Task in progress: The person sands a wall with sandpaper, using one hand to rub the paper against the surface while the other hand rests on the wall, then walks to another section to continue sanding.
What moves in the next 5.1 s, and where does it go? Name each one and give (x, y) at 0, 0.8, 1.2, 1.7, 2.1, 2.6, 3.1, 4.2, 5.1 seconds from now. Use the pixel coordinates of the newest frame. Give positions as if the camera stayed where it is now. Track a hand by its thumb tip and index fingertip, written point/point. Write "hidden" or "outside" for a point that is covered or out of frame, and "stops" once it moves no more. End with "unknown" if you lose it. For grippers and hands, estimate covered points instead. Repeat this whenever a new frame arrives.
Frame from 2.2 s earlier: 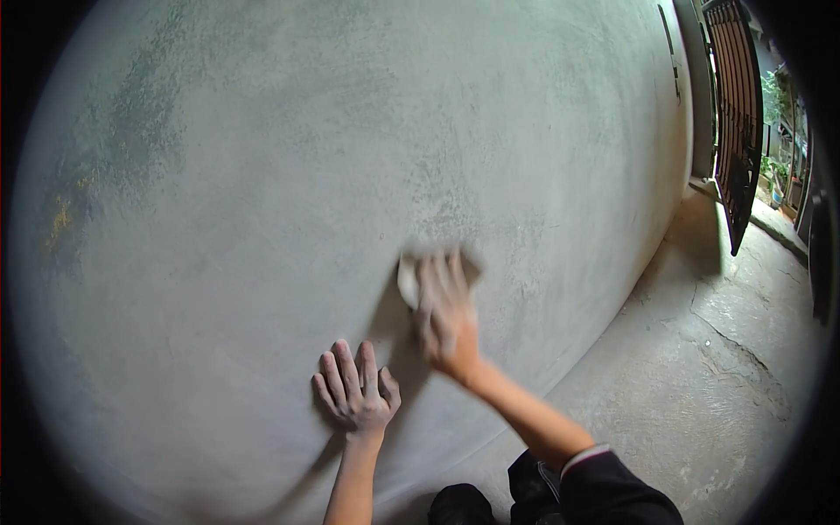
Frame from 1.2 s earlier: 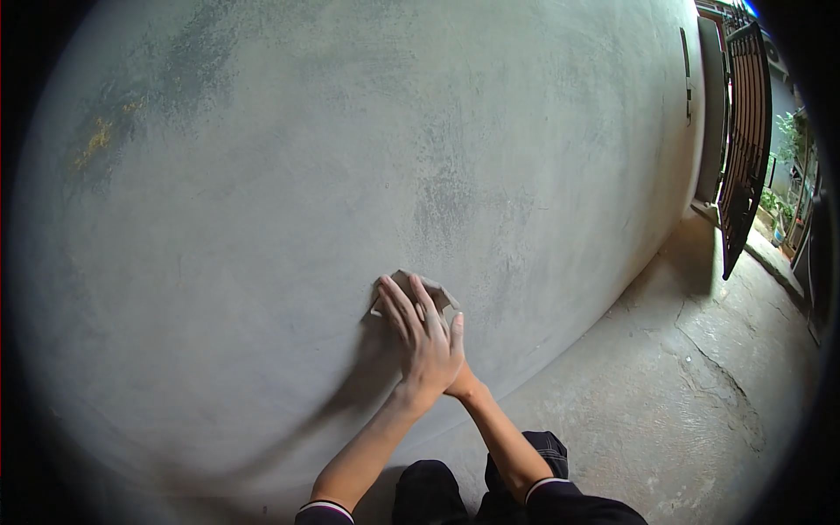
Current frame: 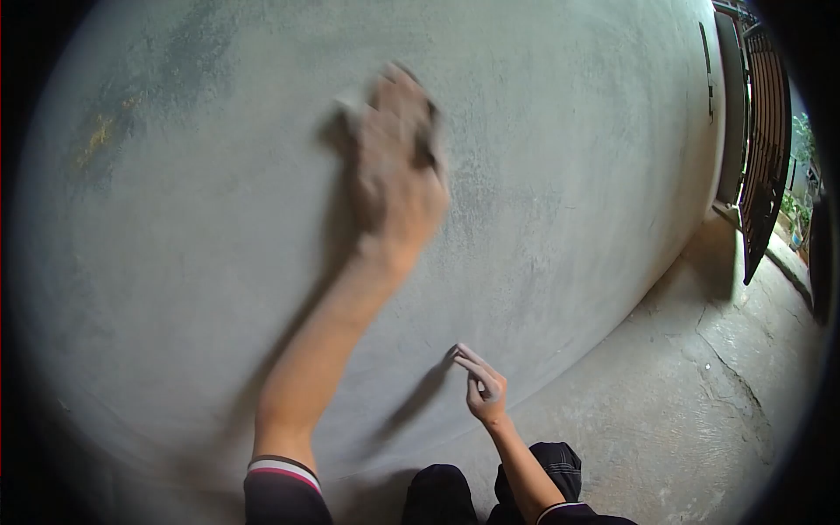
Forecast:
folded sheet of sandpaper: (392, 118) (464, 242) (401, 192) (450, 220) (475, 258) (397, 136) (475, 268) (487, 285) (443, 170)
left hand: (443, 163)/(422, 116) (468, 264)/(483, 226) (435, 215)/(416, 161) (458, 247)/(462, 197) (469, 289)/(486, 249) (395, 166)/(411, 122) (454, 289)/(478, 252) (474, 303)/(499, 272) (445, 224)/(469, 172)
right hand: (473, 374)/(459, 358) (496, 326)/(494, 300) (494, 236)/(503, 196) (500, 223)/(502, 182) (522, 216)/(529, 178) (526, 223)/(528, 185) (527, 225)/(527, 187) (521, 370)/(520, 354) (479, 410)/(485, 400)

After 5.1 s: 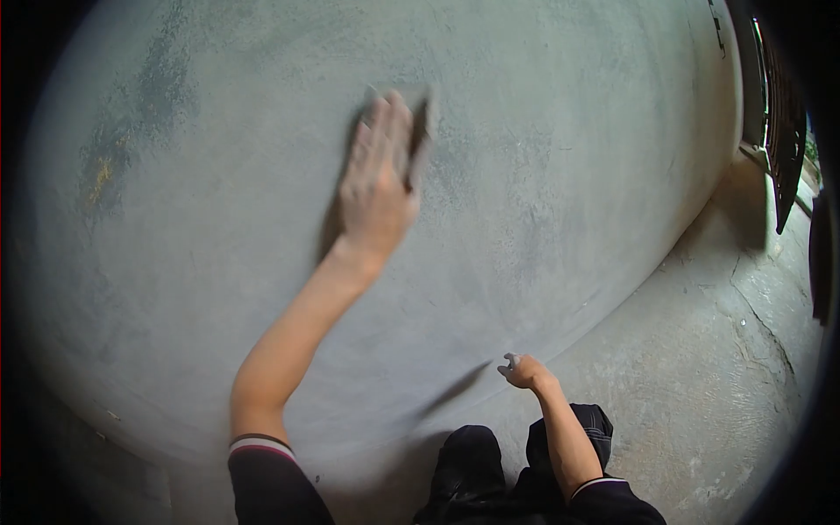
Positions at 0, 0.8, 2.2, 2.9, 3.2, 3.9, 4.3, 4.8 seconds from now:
folded sheet of sandpaper: (399, 129) (478, 235) (429, 151) (429, 182) (443, 146) (421, 211) (421, 175) (454, 95)
left hand: (414, 181)/(423, 125) (464, 268)/(472, 222) (372, 371)/(324, 354) unknown
right hand: (499, 370)/(507, 359) (497, 324)/(498, 318) (391, 177)/(418, 120) (399, 207)/(404, 147) (408, 181)/(418, 123) (402, 235)/(394, 187) (397, 225)/(393, 169) (429, 152)/(413, 97)

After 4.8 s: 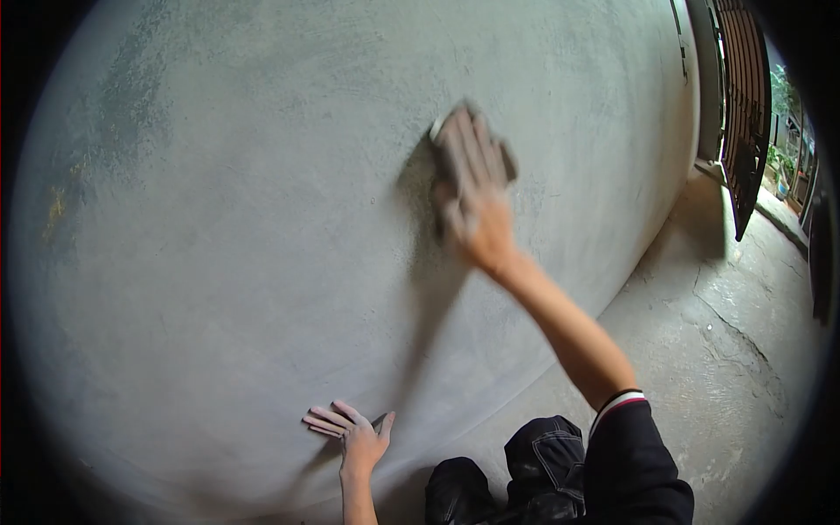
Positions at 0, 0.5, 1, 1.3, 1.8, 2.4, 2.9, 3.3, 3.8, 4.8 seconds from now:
folded sheet of sandpaper: (472, 150) (416, 289) (481, 211) (482, 182) (437, 286) (442, 260) (436, 224) (456, 172) (467, 190) (449, 124)
right hand: (440, 209)/(430, 149) (430, 305)/(389, 279) (459, 247)/(456, 194) (455, 224)/(445, 172) (447, 315)/(410, 289) (415, 275)/(436, 216) (401, 266)/(417, 201) (422, 196)/(452, 132) (424, 216)/(459, 157) (408, 142)/(438, 85)

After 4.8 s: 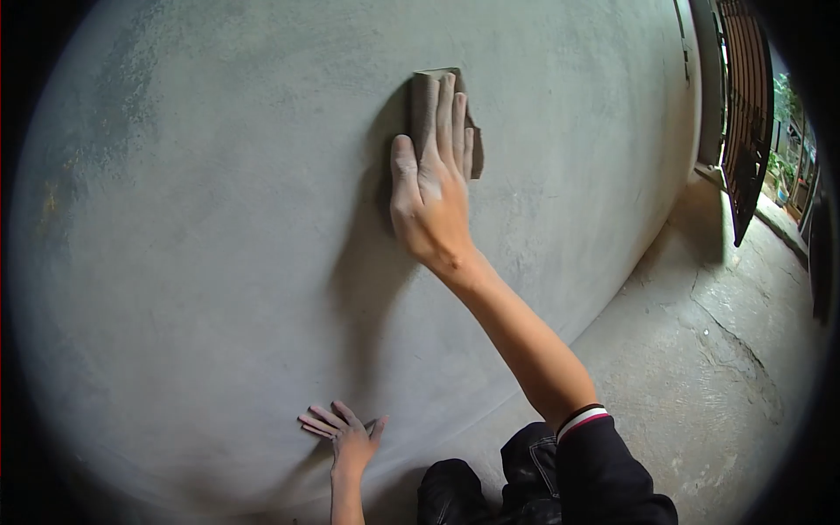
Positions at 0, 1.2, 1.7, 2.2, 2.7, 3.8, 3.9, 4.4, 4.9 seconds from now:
folded sheet of sandpaper: (445, 123) (446, 212) (426, 304) (425, 340) (412, 289) (406, 178) (385, 152) (449, 309) (394, 170)
left hand: (382, 420)/(325, 402) (388, 422)/(328, 402) (401, 424)/(340, 402) (494, 350)/(430, 333) (437, 294)/(403, 253) (421, 224)/(454, 191) (399, 186)/(419, 128) (439, 312)/(465, 283) (415, 219)/(430, 165)
right hand: (402, 141)/(435, 83) (414, 256)/(429, 191) (402, 351)/(405, 297) (420, 386)/(421, 343) (462, 390)/(447, 377) (467, 380)/(456, 367) (472, 379)/(459, 369) (474, 373)/(464, 361) (470, 377)/(457, 368)

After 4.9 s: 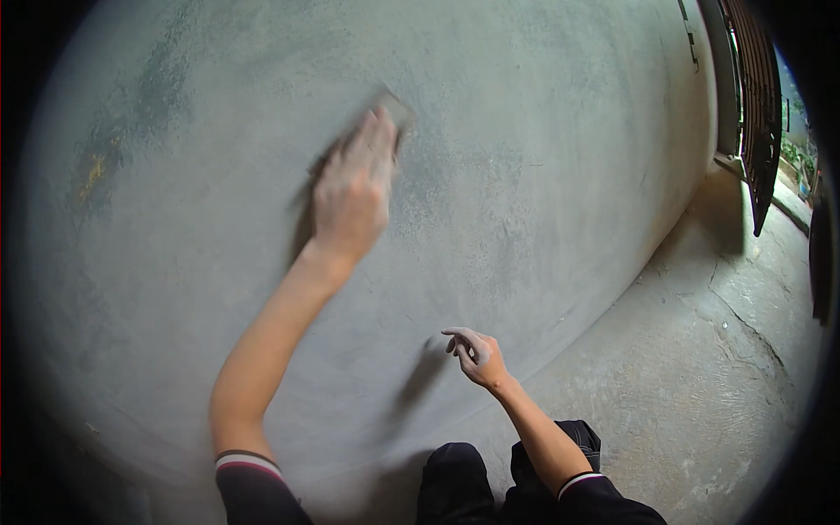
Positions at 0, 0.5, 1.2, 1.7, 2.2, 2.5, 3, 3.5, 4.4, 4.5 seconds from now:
folded sheet of sandpaper: (367, 135) (423, 210) (345, 98) (458, 223) (379, 124) (405, 167) (403, 147) (442, 208) (386, 131) (453, 208)
left hand: (388, 175)/(397, 130) (427, 223)/(448, 194) (381, 120)/(379, 84) (438, 222)/(447, 196) (405, 173)/(415, 139) (413, 185)/(423, 152) (415, 176)/(422, 141) (448, 231)/(456, 199) (408, 157)/(404, 122) (450, 222)/(459, 191)
right hand: (461, 343)/(447, 332) (444, 427)/(450, 415) (422, 434)/(427, 424) (431, 433)/(437, 425) (429, 435)/(434, 426) (434, 435)/(439, 425) (429, 446)/(433, 438) (433, 447)/(434, 443) stops

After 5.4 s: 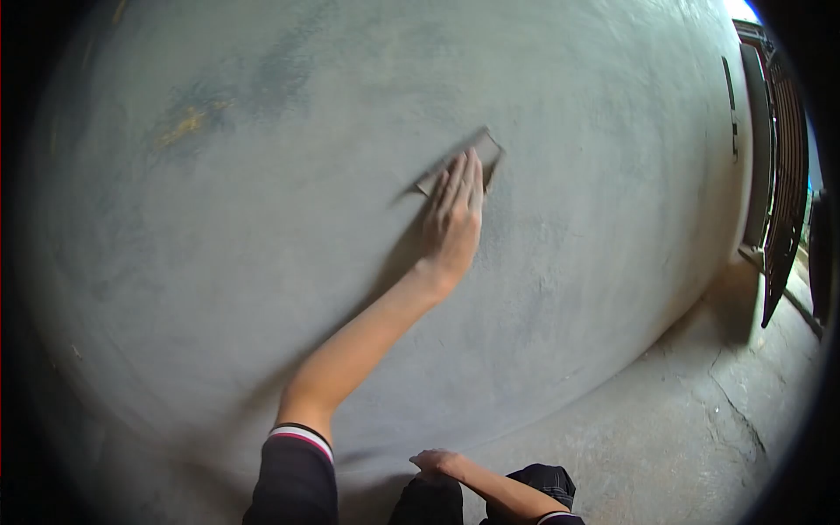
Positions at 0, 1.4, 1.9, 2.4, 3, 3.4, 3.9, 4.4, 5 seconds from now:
folded sheet of sandpaper: (463, 165) (461, 424) (233, 435) (161, 475) (230, 521) (286, 494) (353, 431) (256, 484) (151, 449)
left hand: (475, 201)/(482, 167) (457, 384)/(466, 353) (147, 396)/(185, 416) (141, 461)/(164, 475) unknown
right hand: (418, 476)/(418, 465) (419, 421)/(397, 428) (306, 451)/(280, 449) (156, 472)/(166, 481) (210, 501)/(234, 517) (270, 509)/(294, 506) (337, 442)/(355, 439) (254, 499)/(272, 486) (146, 460)/(159, 455)

